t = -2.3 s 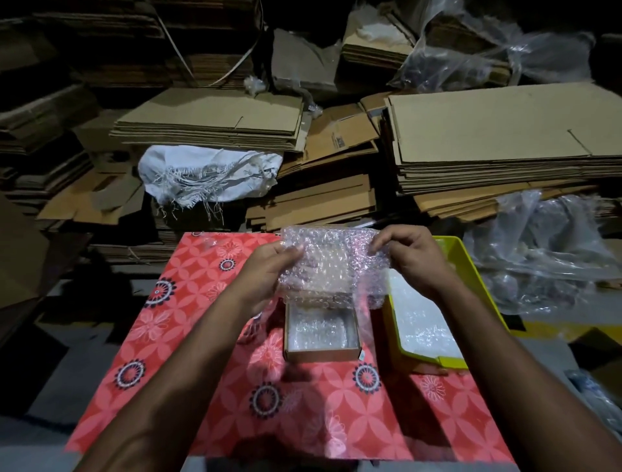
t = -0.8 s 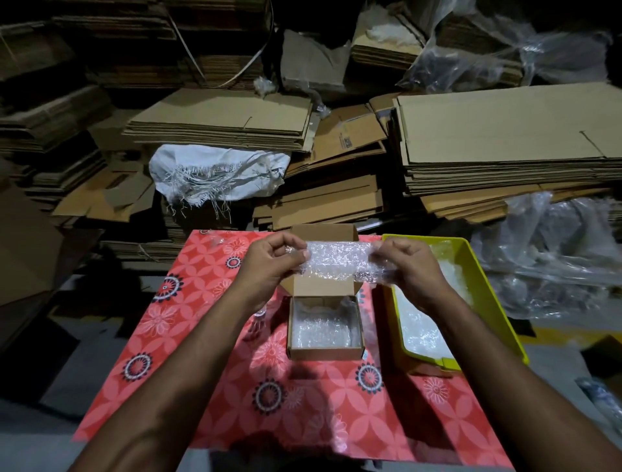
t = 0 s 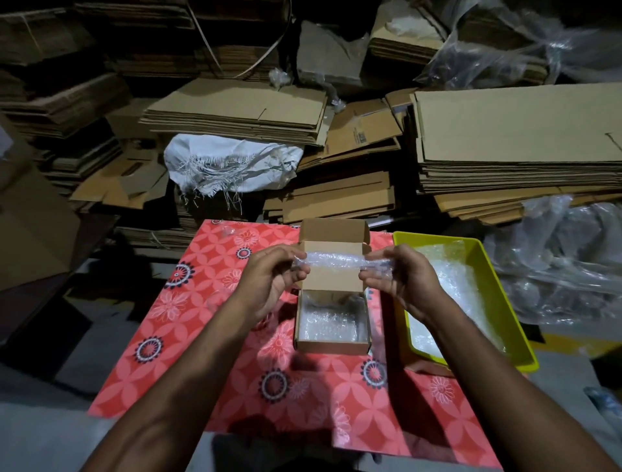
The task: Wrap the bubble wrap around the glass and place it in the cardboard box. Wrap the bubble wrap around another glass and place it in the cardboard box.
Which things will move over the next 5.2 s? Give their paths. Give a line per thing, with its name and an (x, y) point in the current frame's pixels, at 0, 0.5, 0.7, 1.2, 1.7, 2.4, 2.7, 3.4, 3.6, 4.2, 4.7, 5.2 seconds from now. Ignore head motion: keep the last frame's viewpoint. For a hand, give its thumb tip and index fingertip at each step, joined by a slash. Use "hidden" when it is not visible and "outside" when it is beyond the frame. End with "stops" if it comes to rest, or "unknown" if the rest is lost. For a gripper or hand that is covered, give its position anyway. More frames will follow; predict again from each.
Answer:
bubble wrap sheet: (340, 263) (304, 272) (288, 277) (259, 277) (271, 278) (223, 313) (233, 323) (242, 322) (240, 322) (251, 332) (239, 316) (246, 318)
left hand: (293, 258)/(303, 259) (282, 283)/(284, 269) (273, 289)/(272, 283) (245, 300)/(254, 278) (225, 310)/(235, 289) (241, 336)/(232, 309) (243, 344)/(237, 312) (247, 344)/(240, 310) (248, 345)/(241, 311) (255, 353)/(254, 316) (249, 335)/(244, 304) (282, 300)/(264, 260)
right hand: (380, 253)/(370, 262) (316, 272)/(322, 266) (305, 276)/(310, 275) (273, 284)/(264, 270) (276, 282)/(274, 270) (233, 307)/(228, 304) (243, 325)/(243, 323) (264, 340)/(255, 330) (256, 358)/(252, 340) (263, 359)/(259, 345) (257, 341)/(243, 323) (359, 271)/(355, 253)

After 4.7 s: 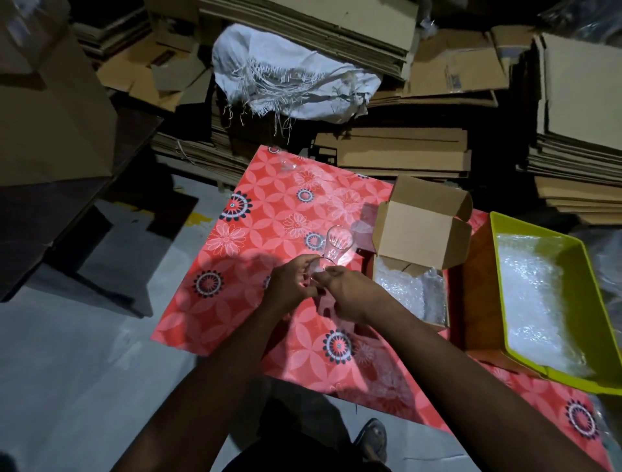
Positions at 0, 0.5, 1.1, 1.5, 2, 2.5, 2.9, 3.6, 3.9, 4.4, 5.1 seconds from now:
bubble wrap sheet: (318, 273) (325, 277) (334, 281) stops
bubble wrap sheet: hidden hidden (515, 299) (526, 309) (599, 300) (488, 265) (490, 241) (508, 238) (515, 242) (503, 239) (489, 237)
left hand: (324, 294)/(319, 259) (382, 271)/(361, 220) (453, 277)/(452, 259) (470, 284)/(483, 274) (587, 262)/outside (482, 193)/(483, 201) (479, 232)/(470, 220) (479, 211)/(501, 203) (467, 206)/(501, 211) (478, 213)/(483, 193) (469, 225)/(471, 218)
right hand: (336, 304)/(319, 281) (476, 259)/(475, 237) (502, 340)/(515, 318) (563, 300)/(558, 300) outside outside/(527, 251) (536, 249)/(523, 244) (584, 237)/(585, 223) (572, 251)/(594, 257) outside/(601, 227) (551, 255)/(537, 241)

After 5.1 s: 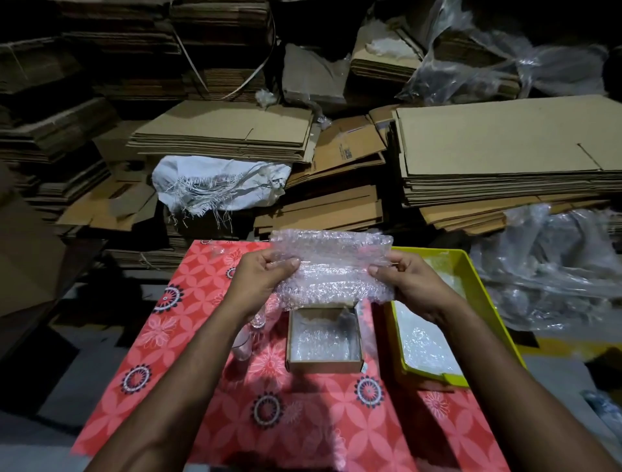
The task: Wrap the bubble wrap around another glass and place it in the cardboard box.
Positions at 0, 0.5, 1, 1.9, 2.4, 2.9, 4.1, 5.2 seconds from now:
bubble wrap sheet: (332, 269) (336, 275) (336, 278) (341, 277) (334, 274) (307, 295) (237, 343) (235, 343)
left hand: (298, 264)/(298, 258) (284, 251)/(299, 263) (299, 276)/(303, 271) (322, 280)/(315, 273) (322, 288)/(325, 269) (247, 308)/(268, 303) (245, 360)/(235, 333) (243, 362)/(233, 336)
right hand: (368, 270)/(358, 262) (384, 251)/(374, 270) (375, 273)/(373, 272) (359, 276)/(365, 271) (358, 292)/(341, 269) (310, 299)/(311, 286) (230, 345)/(240, 338) (239, 354)/(238, 346)

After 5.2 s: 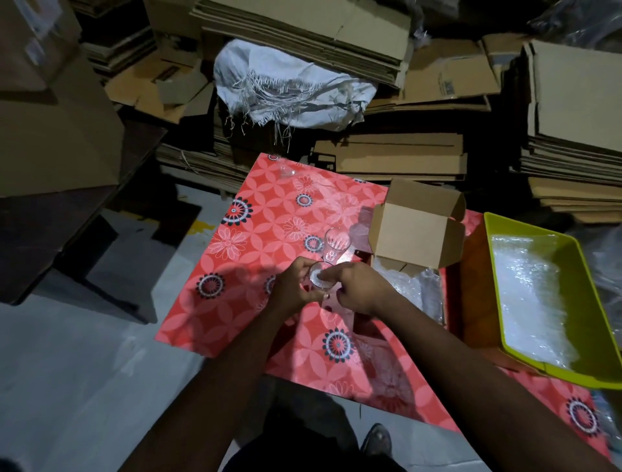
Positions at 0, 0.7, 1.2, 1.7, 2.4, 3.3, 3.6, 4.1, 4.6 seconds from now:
bubble wrap sheet: hidden (526, 293) (550, 305) outside (537, 255) (515, 220) (485, 245) (478, 258) (484, 281)
left hand: (327, 299)/(316, 269) (416, 279)/(404, 246) (479, 284)/(469, 253) (592, 270)/outside (540, 223)/(527, 228) (458, 281)/(462, 290) (463, 232)/(459, 241) (487, 204)/(466, 220) (477, 239)/(482, 246)
right hand: (336, 294)/(323, 281) (528, 300)/(530, 286) (573, 281)/(568, 278) outside (556, 256)/(589, 219) (607, 155)/(596, 157) (560, 234)/(555, 218) (506, 278)/(501, 262) (563, 226)/(504, 232)

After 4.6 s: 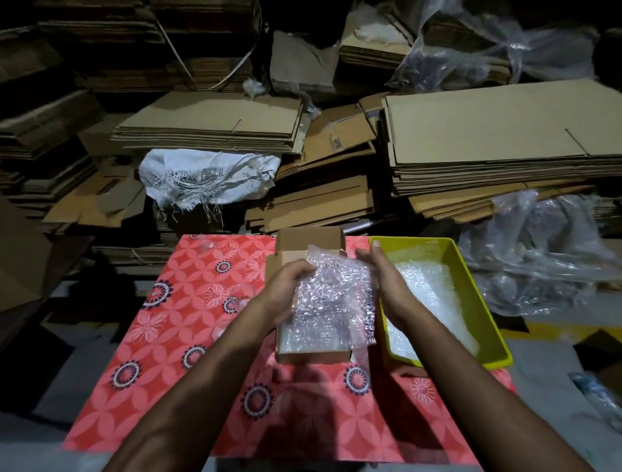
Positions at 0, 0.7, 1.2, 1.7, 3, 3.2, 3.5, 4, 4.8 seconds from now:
bubble wrap sheet: (332, 299) (336, 313) (341, 303) (330, 287) (335, 274) (325, 275) (314, 280) (280, 303) (238, 330)
left hand: (315, 265)/(320, 269) (330, 307)/(329, 320) (338, 295)/(336, 298) (316, 264)/(322, 265) (301, 265)/(307, 250) (296, 253)/(304, 247) (300, 281)/(292, 255) (240, 289)/(258, 293) (214, 338)/(227, 328)
right hand: (367, 237)/(346, 253) (351, 259)/(343, 270) (342, 251)/(346, 252) (350, 278)/(348, 280) (380, 246)/(378, 253) (339, 275)/(351, 252) (325, 279)/(328, 272) (310, 285)/(293, 293) (268, 331)/(252, 330)

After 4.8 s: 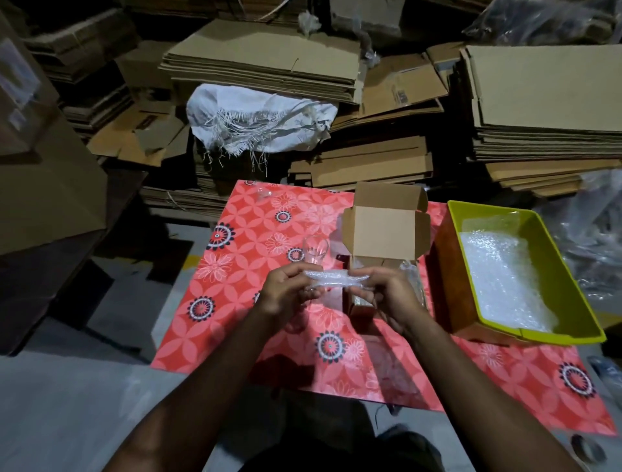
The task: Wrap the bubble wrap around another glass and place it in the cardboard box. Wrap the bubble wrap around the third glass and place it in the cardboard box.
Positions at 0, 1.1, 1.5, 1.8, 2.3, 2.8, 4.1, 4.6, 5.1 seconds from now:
bubble wrap sheet: (335, 278) (332, 252) (322, 231) (313, 244) (309, 250) (311, 247) hidden (323, 251) (323, 251)
left hand: (314, 283)/(323, 276) (299, 255)/(320, 265) (287, 243)/(297, 241) (310, 264)/(302, 235) (313, 267)/(309, 244) (314, 267)/(310, 244) (334, 240)/(334, 215) (392, 266)/(393, 244) (412, 277)/(417, 260)
right hand: (363, 283)/(352, 280) (323, 262)/(328, 239) (324, 239)/(321, 221) (320, 244)/(318, 234) (310, 251)/(309, 249) (324, 264)/(311, 253) (443, 239)/(438, 229) (483, 299)/(487, 288) (501, 269)/(500, 275)

